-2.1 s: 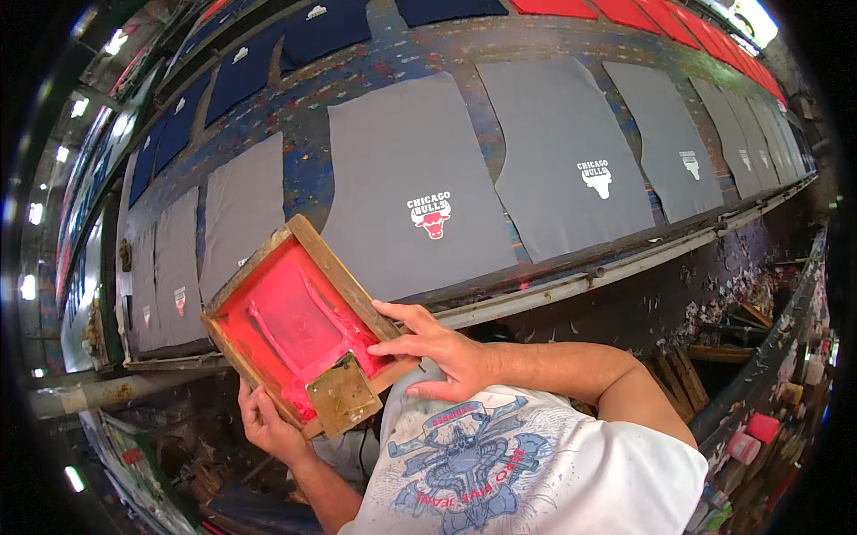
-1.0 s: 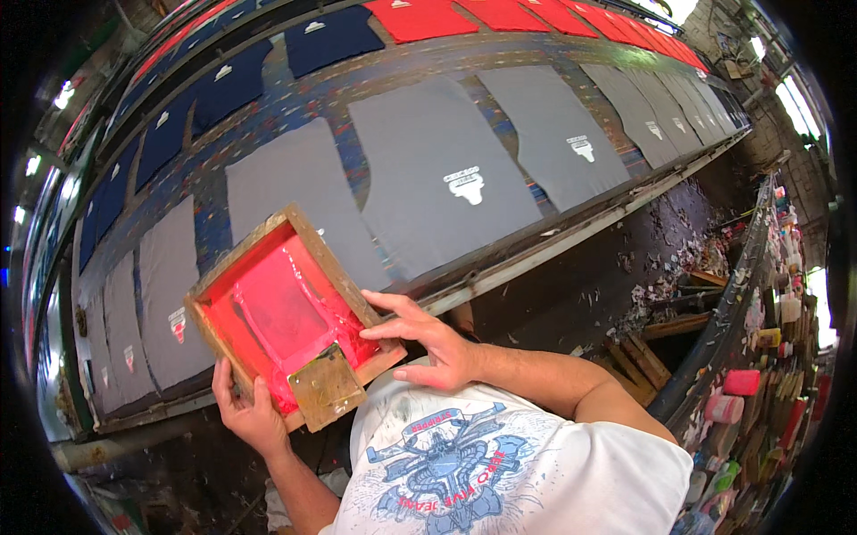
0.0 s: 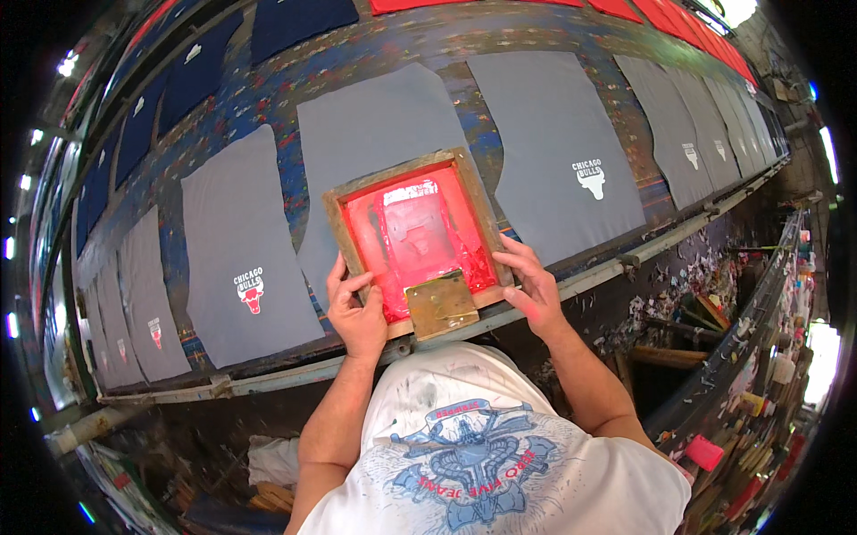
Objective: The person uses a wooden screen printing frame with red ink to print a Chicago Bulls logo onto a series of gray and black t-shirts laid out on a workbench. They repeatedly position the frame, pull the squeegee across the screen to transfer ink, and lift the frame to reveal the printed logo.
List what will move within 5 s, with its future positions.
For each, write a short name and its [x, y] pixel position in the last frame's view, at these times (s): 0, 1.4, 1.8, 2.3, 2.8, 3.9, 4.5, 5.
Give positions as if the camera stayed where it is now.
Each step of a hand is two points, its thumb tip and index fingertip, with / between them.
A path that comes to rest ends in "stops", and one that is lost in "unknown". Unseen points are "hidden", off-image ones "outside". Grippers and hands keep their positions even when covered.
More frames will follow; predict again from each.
small wooden squeegee: [441, 305] [436, 298] [449, 303] [422, 240] [414, 227] [447, 303] stops
left hand: [376, 285]/[372, 277] [379, 284]/[366, 261] [381, 278]/[371, 251] [372, 273]/[369, 251] [370, 277]/[366, 254] [368, 291]/[350, 258] [380, 287]/[361, 257] [384, 289]/[370, 272]
right hand: [503, 292]/[495, 254] [453, 310]/[431, 293] [479, 309]/[447, 295] [441, 248]/[420, 232] [438, 234]/[411, 223] [491, 269]/[484, 237] [386, 167]/[393, 155] [377, 146]/[392, 146]

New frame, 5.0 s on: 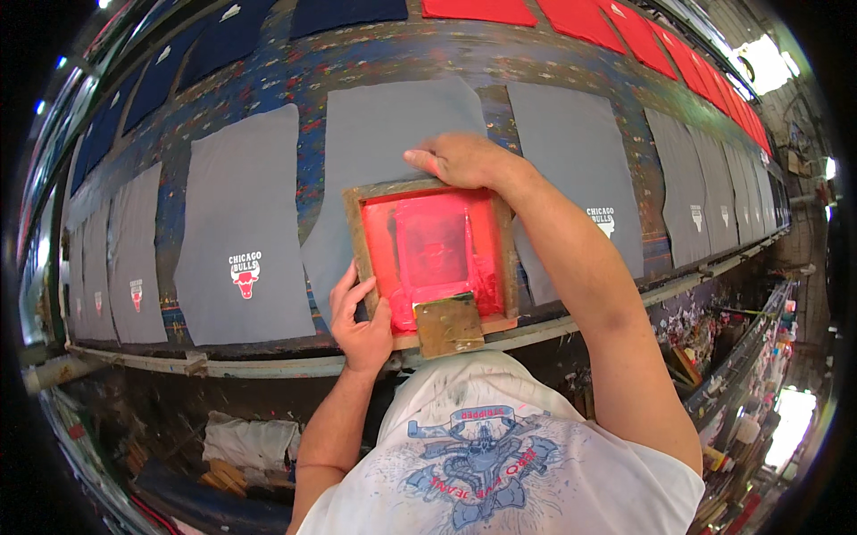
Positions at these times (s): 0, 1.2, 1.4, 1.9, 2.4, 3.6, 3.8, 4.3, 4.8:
wooden screen printing frame: [431, 257] [589, 232] [591, 232] [590, 234] [591, 235] [579, 238] [589, 235] stops
small wooden squeegee: [449, 325] [598, 289] [600, 289] [599, 288] [601, 288] [612, 290] [611, 285] [617, 286] [615, 279]
left hand: [384, 298]/[374, 279] [543, 262]/[542, 244] [546, 264]/[544, 247] [545, 265]/[543, 250] [545, 264]/[544, 249] [543, 269]/[535, 241] [551, 265]/[550, 236] [551, 257]/[557, 233] [553, 258]/[557, 232]
right hand: [407, 154]/[418, 155] [645, 271]/[634, 250] [646, 272]/[635, 251] [648, 271]/[634, 250] [639, 279]/[640, 253] [632, 293]/[625, 280] [633, 290]/[626, 276] [645, 286]/[634, 274] [642, 281]/[634, 273]

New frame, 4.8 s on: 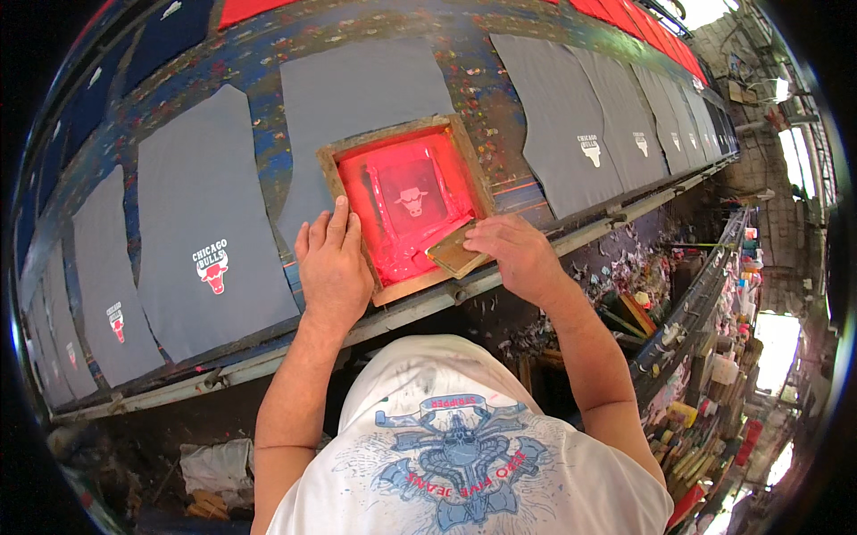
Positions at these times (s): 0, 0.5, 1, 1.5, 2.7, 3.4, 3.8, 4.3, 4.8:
small wooden squeegee: [458, 251] [460, 261] [450, 238] [448, 241] [438, 256] [442, 257] [446, 262] [455, 247] [448, 224]
right hand: [493, 249]/[472, 242] [491, 258]/[471, 249] [482, 245]/[464, 236] [477, 243]/[458, 234] [477, 259]/[457, 248] [477, 256]/[457, 246] [476, 260]/[458, 249] [481, 255]/[463, 244] [480, 223]/[461, 218]

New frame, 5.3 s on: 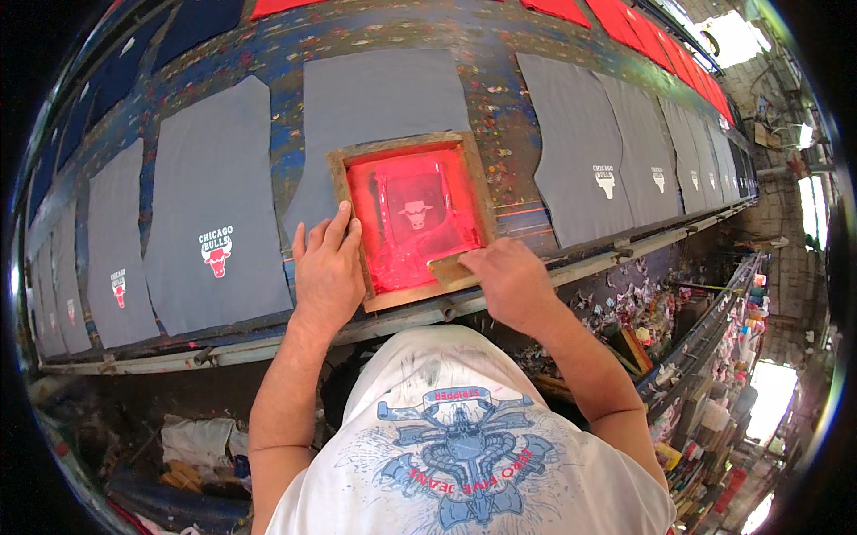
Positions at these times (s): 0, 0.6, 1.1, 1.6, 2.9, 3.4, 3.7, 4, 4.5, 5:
small wooden squeegee: [457, 270] [486, 229] [468, 245] [422, 284] [439, 266] [444, 268] [447, 275] [442, 276] [441, 253] [440, 250]
right hand: [485, 276]/[462, 256] [485, 243]/[490, 215] [468, 252]/[470, 231] [460, 284]/[431, 269] [457, 285]/[437, 267] [465, 277]/[444, 262] [468, 284]/[448, 268] [463, 288]/[442, 272] [471, 265]/[451, 251] [466, 261]/[448, 249]

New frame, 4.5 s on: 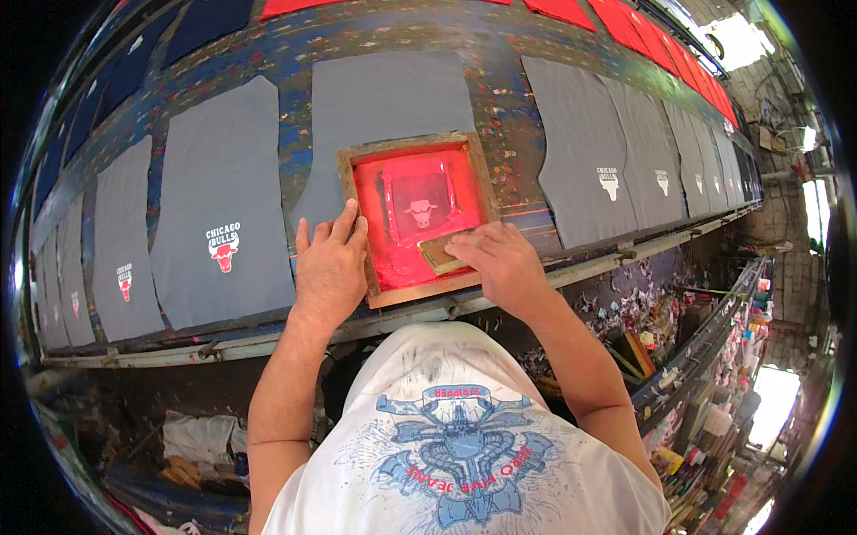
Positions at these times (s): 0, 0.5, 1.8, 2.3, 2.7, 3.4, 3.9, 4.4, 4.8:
small wooden squeegee: [446, 251] [445, 249] [445, 265] [451, 260] [450, 253] [447, 259] [428, 280] [448, 269] [446, 269]
right hand: [475, 263]/[456, 250] [470, 260]/[453, 247] [471, 268]/[447, 251] [472, 269]/[454, 252] [472, 268]/[452, 254] [467, 270]/[450, 254] [450, 291]/[429, 281] [471, 274]/[454, 261] [467, 273]/[447, 265]

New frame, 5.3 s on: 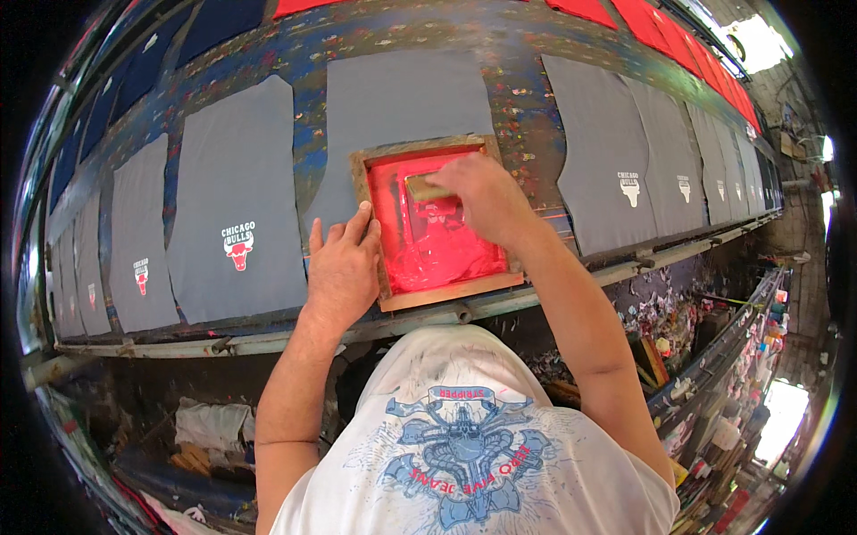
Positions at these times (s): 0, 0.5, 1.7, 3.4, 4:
wooden screen printing frame: [434, 219] [434, 220] [435, 221] [316, 378] [361, 338]
small wooden squeegee: [433, 187] [453, 268] [449, 288] [364, 441] [391, 412]
left hand: [369, 257]/[375, 225] [369, 257]/[374, 224] [372, 255]/[362, 219] [262, 445]/[276, 438] [309, 392]/[283, 370]
right hand: [457, 198]/[434, 181] [478, 272]/[453, 259] [468, 306]/[445, 288] [452, 425]/[405, 402] [474, 414]/[450, 380]

